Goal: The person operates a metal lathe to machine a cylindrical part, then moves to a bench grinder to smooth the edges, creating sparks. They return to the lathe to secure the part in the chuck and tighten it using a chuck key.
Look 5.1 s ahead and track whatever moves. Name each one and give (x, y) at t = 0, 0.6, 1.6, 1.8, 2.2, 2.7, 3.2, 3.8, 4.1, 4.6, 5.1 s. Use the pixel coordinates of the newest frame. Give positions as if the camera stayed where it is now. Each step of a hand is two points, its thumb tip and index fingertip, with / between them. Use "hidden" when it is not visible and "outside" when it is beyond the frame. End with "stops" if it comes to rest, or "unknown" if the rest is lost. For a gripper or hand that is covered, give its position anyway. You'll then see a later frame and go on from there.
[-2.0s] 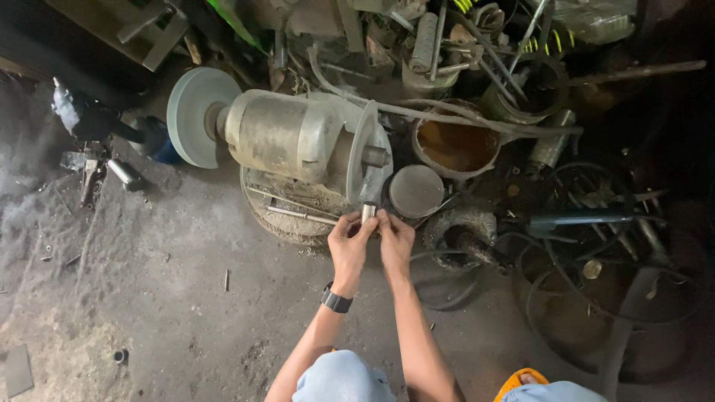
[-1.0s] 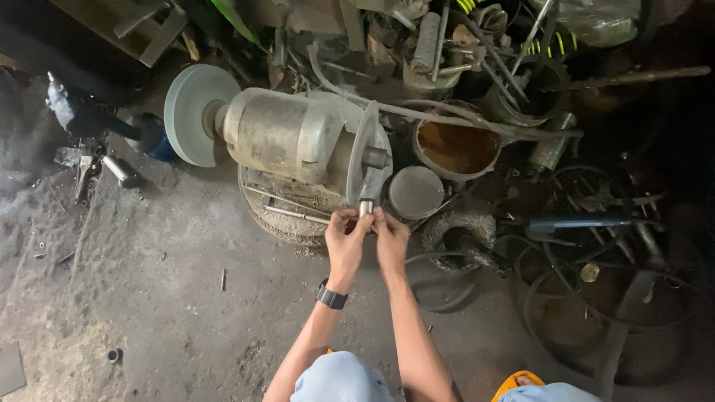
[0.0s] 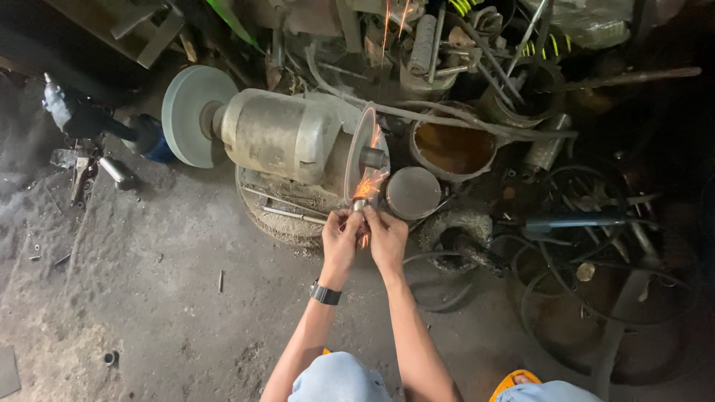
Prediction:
small shiny metal cylinder: (360, 205) (359, 207) (359, 203) (357, 202) (361, 203) (359, 201) (360, 202) (348, 225) (345, 228) (356, 224) (358, 222)
left hand: (357, 214)/(354, 214) (363, 215)/(354, 212) (357, 212)/(354, 211) (351, 210)/(356, 211) (364, 212)/(354, 212) (351, 210)/(359, 211) (358, 212)/(355, 212) (349, 233)/(337, 217) (351, 234)/(332, 217) (346, 231)/(347, 225) (348, 230)/(348, 225)
right hand: (368, 208)/(362, 209) (371, 209)/(363, 210) (369, 204)/(363, 212) (365, 203)/(364, 205) (373, 206)/(364, 207) (366, 205)/(367, 200) (369, 205)/(365, 206) (362, 232)/(365, 207) (352, 237)/(352, 212) (353, 231)/(357, 220) (355, 229)/(359, 219)

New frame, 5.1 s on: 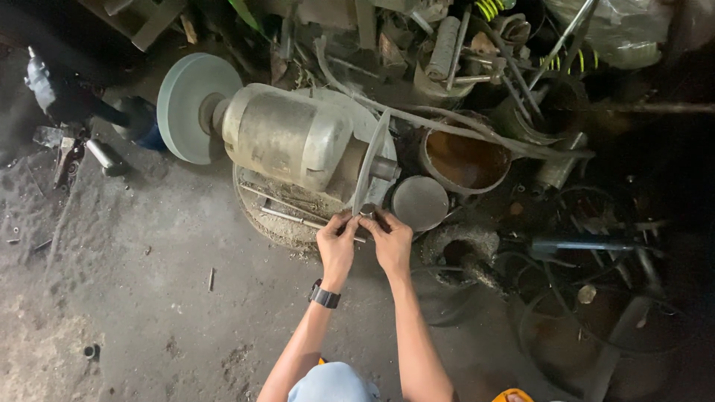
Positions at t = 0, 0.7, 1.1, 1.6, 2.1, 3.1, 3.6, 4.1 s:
small shiny metal cylinder: (366, 212) (368, 214) (367, 217) (382, 228) (394, 214) hidden hidden hidden
left hand: (356, 220)/(355, 215) (357, 220)/(357, 215) (356, 221)/(355, 214) (292, 204)/(289, 199) (235, 217)/(231, 216) unknown
right hand: (364, 220)/(368, 210) (367, 221)/(370, 211) (367, 219)/(371, 209) (374, 235)/(386, 222) (377, 217)/(396, 208) unknown

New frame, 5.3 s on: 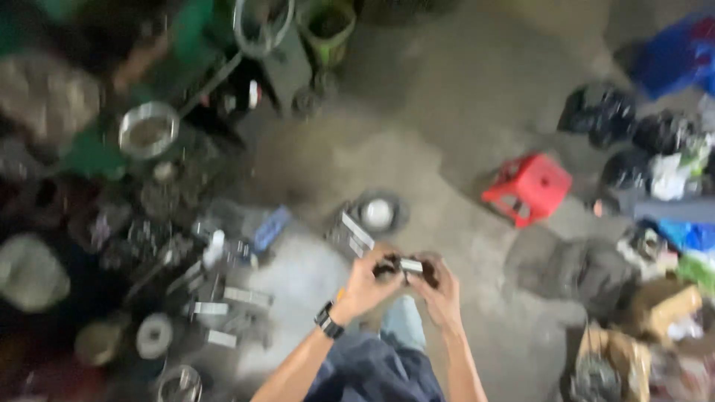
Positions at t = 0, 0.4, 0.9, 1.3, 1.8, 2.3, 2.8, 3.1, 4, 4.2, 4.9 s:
small shiny metal cylinder: (411, 266) (426, 250) (420, 160) (486, 148) (473, 184) (430, 214) (327, 170) (247, 151) (196, 101) (196, 49) outside
left hand: (399, 277)/(399, 257) (423, 248)/(429, 234) (412, 160)/(415, 147) (470, 145)/(479, 134) (455, 189)/(461, 181) (419, 216)/(426, 206) (315, 168)/(321, 159) (233, 146)/(249, 150) (186, 97)/(193, 107) (214, 98)/(214, 111) outside
right hand: (410, 279)/(415, 262) (438, 256)/(431, 256) (428, 166)/(421, 164) (485, 153)/(483, 148) (478, 186)/(479, 180) (431, 219)/(439, 208) (324, 174)/(327, 163) (259, 154)/(261, 141) outside outside outside

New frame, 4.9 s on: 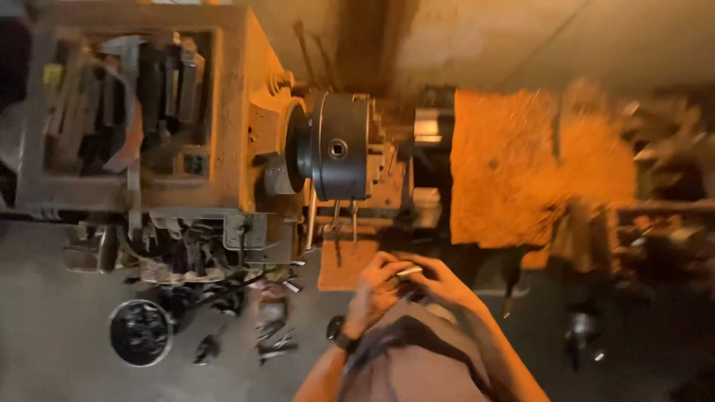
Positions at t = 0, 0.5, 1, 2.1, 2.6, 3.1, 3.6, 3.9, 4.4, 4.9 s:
small shiny metal cylinder: (409, 270) (473, 253) (458, 217) (406, 149) (404, 163) (456, 162) (459, 159) (447, 166) (452, 178) (395, 154)
T-handle chuck key: hidden hidden (352, 289) (347, 172) (338, 168) (332, 143) (348, 143) (356, 143) (369, 143) (367, 156)
left hand: (410, 288)/(406, 264) (373, 183)/(359, 189) (345, 282)/(339, 292) (328, 212)/(311, 183) (319, 259)/(320, 238) (408, 206)/(399, 183) (488, 35)/(473, 47) (530, 66)/(506, 73) (317, 25)/(315, 1) (362, 94)/(363, 75)
right hand: (412, 265)/(404, 254) (474, 255)/(464, 244) (456, 225)/(448, 210) (413, 149)/(403, 145) (409, 164)/(400, 158) (461, 165)/(453, 154) (463, 163)/(456, 153) (451, 172)/(446, 161) (457, 181)/(451, 173) (406, 154)/(395, 151)

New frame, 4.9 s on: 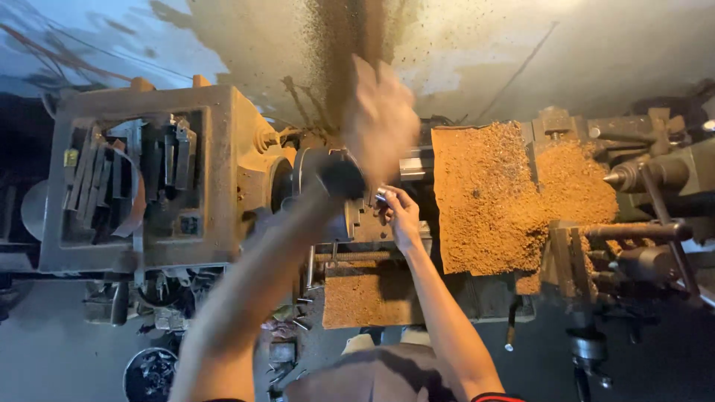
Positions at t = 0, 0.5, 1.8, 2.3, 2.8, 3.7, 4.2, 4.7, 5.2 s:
small shiny metal cylinder: (385, 194) (374, 186) (373, 183) (376, 149) stops
T-handle chuck key: (321, 187) (309, 199) (307, 202) (306, 174) (324, 174) (349, 281) hidden hidden hidden
reddish sandpaper strip: (137, 197) (137, 197) (137, 197) (137, 197) (137, 197) (137, 197) (137, 197) (137, 197) (62, 245)
left hand: (330, 134)/(334, 119) (293, 302)/(295, 258) (385, 269)/(375, 249) (323, 246)/(297, 209) (270, 191)/(284, 164) (355, 283)/(359, 266) (375, 225)/(372, 224) (352, 283)/(354, 269) (275, 293)/(266, 291)
right hand: (393, 196)/(385, 191) (376, 185)/(371, 183) (390, 174)/(392, 165) (336, 123)/(332, 75) (358, 174)/(393, 163) (562, 319)/(538, 309) (420, 293)/(420, 289) (349, 257)/(349, 255) (201, 195)/(193, 192)

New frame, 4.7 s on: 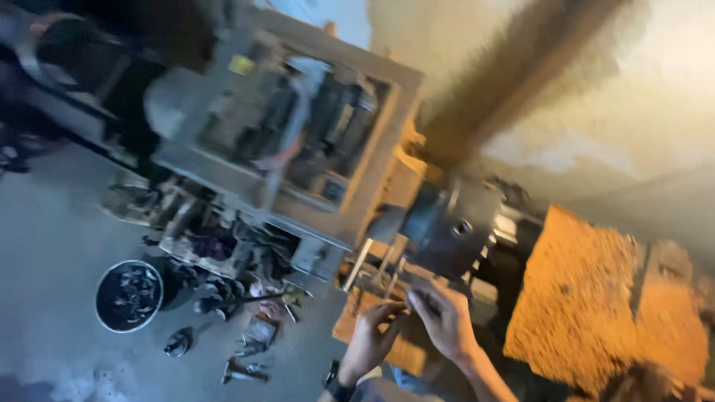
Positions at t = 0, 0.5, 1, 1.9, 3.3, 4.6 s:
reddish sandpaper strip: (297, 134) (256, 184) (483, 244) (442, 261) (439, 260) (430, 265)
left hand: (399, 322)/(404, 307) (303, 310)/(293, 305) (280, 260)/(271, 272) (435, 273)/(445, 274) (427, 274)/(439, 275) (423, 277)/(433, 274)
right hand: (412, 295)/(411, 292) (285, 186)/(277, 180) (494, 241)/(506, 234) (444, 270)/(450, 248) (445, 272)/(445, 252) (436, 276)/(438, 269)

